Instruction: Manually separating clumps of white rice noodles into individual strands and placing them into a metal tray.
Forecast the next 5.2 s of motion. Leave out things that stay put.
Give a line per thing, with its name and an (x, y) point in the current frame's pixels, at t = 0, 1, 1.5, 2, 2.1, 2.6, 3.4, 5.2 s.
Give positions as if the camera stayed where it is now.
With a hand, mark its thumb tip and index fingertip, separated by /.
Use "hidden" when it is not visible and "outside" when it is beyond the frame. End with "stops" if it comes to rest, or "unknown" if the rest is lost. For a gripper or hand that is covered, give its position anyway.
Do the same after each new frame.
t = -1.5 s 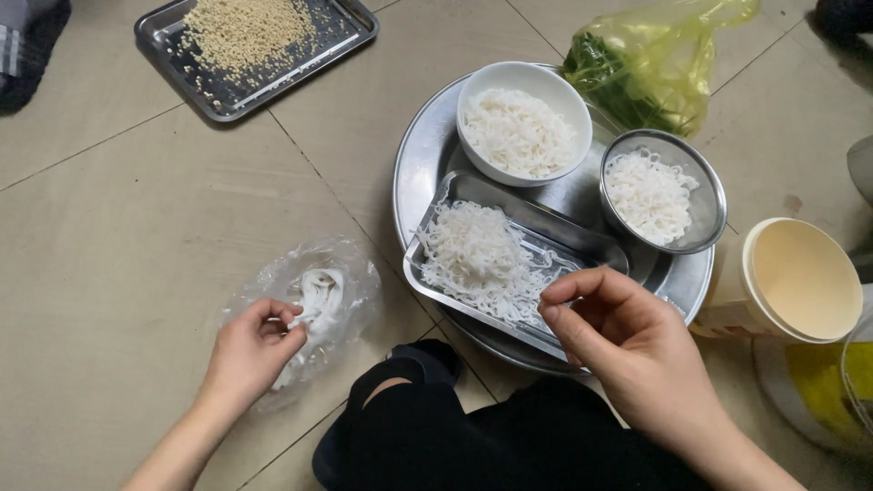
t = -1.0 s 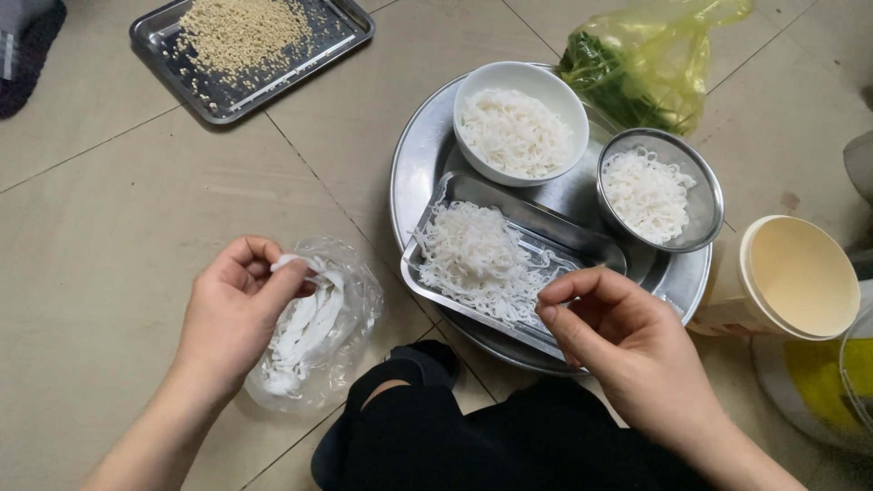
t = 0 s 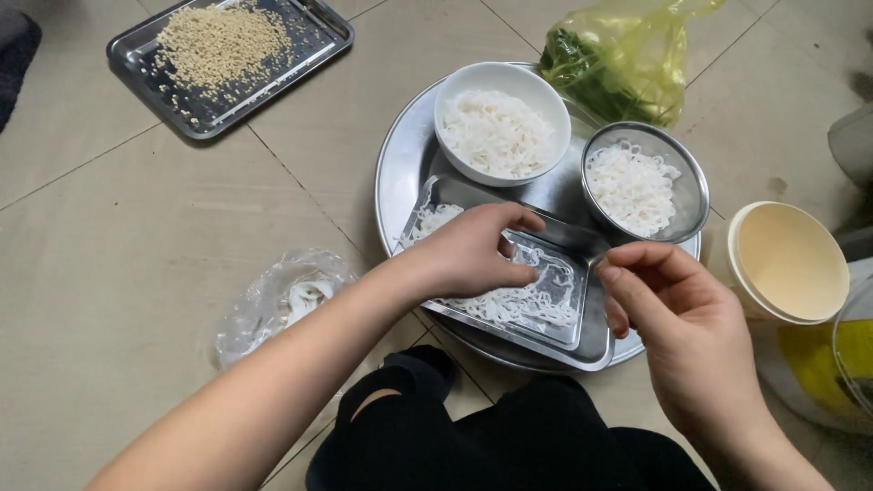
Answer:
clear plastic bag: (280, 303) (280, 303) (280, 303) (280, 303) (280, 303) (306, 329) (389, 255) hidden
large clump of white rice noodles: (307, 299) (307, 299) (309, 319) (313, 317) (316, 314) (307, 306) hidden outside
left hand: (531, 272)/(539, 232) (300, 327)/(319, 314) (296, 331)/(293, 322) (329, 349)/(287, 318) (328, 348)/(294, 319) (306, 337)/(288, 322) (319, 325)/(305, 284) outside
right hand: (609, 273)/(612, 261) (583, 287)/(583, 278) (567, 294)/(565, 285) (564, 296)/(563, 286) (564, 296)/(563, 287) (551, 302)/(547, 292) (465, 294)/(476, 261) unknown

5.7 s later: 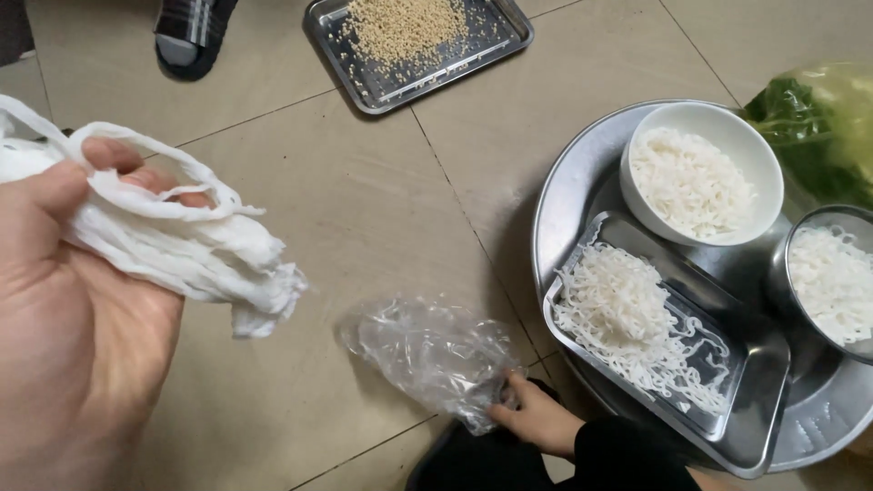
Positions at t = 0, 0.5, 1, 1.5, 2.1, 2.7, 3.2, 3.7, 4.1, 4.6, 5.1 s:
clear plastic bag: (430, 355) (432, 354) (571, 393) stops
large clump of white rice noodles: (157, 235) (281, 216) (796, 240) (748, 242) (689, 303) (732, 364) (703, 347) (654, 325) (527, 258) (571, 259) (636, 259)
long strip of rice noodles: hidden hidden hidden hidden hidden hidden (808, 399) (812, 392) (872, 415) outside outside
left hand: (91, 170)/(86, 152) (269, 184)/(250, 123) (859, 190)/outside outside/(768, 137) (771, 291)/(691, 221) (796, 369)/(780, 332) (771, 381)/(746, 337) (701, 353)/(683, 318) (547, 266)/(536, 225) unknown
right hand: (486, 405)/(489, 379) (497, 397)/(491, 394) (684, 390)/(693, 326) (774, 407)/(745, 391) (792, 426)/(811, 387) (863, 413)/(868, 354) (850, 409)/(837, 389) outside outside outside outside

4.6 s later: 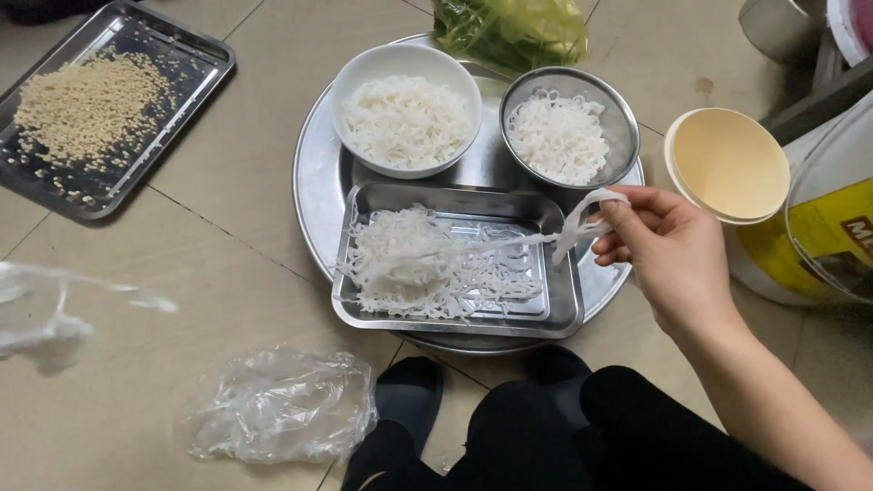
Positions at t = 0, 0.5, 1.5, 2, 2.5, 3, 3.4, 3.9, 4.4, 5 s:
large clump of white rice noodles: (137, 297) (115, 282) (564, 214) (557, 214) (544, 214) stops
long strip of rice noodles: (570, 228) (647, 186) (731, 170) (627, 145) (512, 248) (510, 256) (513, 260) (419, 225) (477, 283) (527, 255)
right hand: (605, 204)/(602, 195) (745, 131)/(738, 121) (821, 133)/(802, 134) (681, 146)/(680, 94) (538, 246)/(530, 226) (522, 250)/(521, 273) (527, 257)/(525, 263) (555, 260)/(554, 271) (553, 260)/(554, 272) (542, 256)/(530, 260)

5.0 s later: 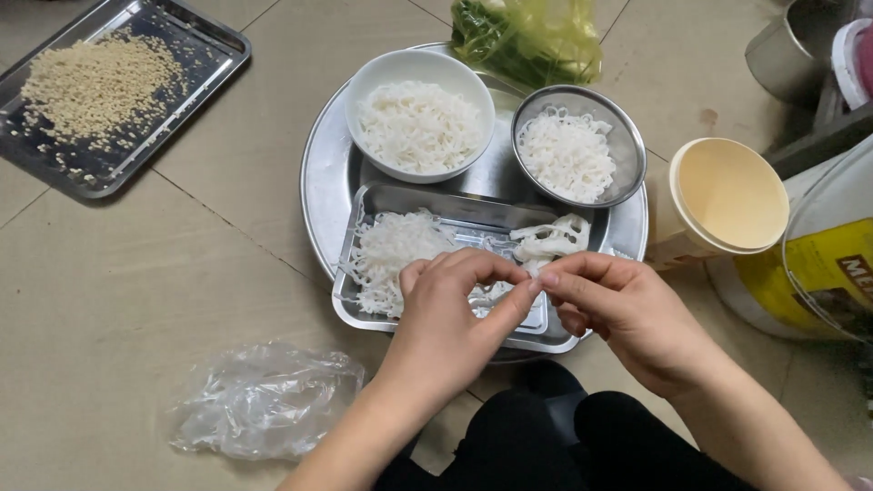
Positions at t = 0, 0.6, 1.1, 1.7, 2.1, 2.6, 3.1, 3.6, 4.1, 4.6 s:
long strip of rice noodles: (533, 277) (524, 282) (472, 226) (373, 145) (525, 299) (529, 270) (531, 273) (524, 224) (581, 157) (554, 129)
left hand: (534, 288)/(529, 287) (509, 287)/(509, 285) (379, 152)/(395, 161) (358, 78)/(394, 82) (467, 176)/(483, 166) (520, 263)/(521, 264) (525, 282)/(523, 283) (530, 166)/(541, 177) outside outside/(582, 29)
right hand: (548, 278)/(534, 281) (538, 291)/(534, 289) (560, 309)/(557, 315) (555, 321)/(557, 327) (545, 286)/(545, 302) (543, 268)/(532, 273) (535, 282)/(533, 279) (532, 286)/(539, 294) (529, 307)/(533, 313) (531, 304)/(535, 311)

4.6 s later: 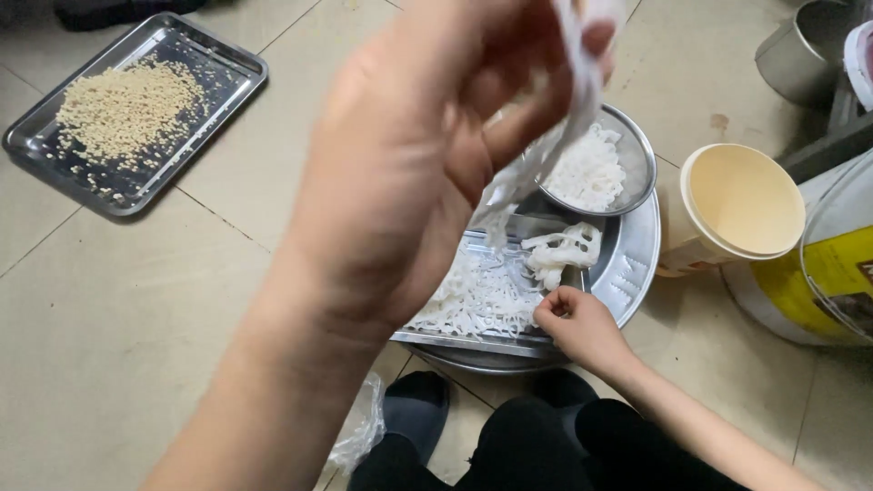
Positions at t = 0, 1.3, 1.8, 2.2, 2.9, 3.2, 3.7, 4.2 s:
large clump of white rice noodles: (563, 252) (563, 252) (563, 252) (563, 252) (563, 252) (551, 251) (590, 187) (578, 209)
left hand: (523, 29)/(569, 59) (493, 243)/(481, 243) (476, 261)/(487, 246) (497, 324)/(500, 313) (480, 317)/(493, 312) (491, 323)/(498, 318) (547, 266)/(558, 249) (575, 257)/(577, 251)
right hand: (540, 313)/(544, 320) (553, 254)/(569, 262) (537, 293)/(516, 282) (524, 320)/(536, 315) (569, 275)/(559, 260) (574, 264)/(577, 244) (627, 182)/(619, 178) (629, 188)/(596, 203)

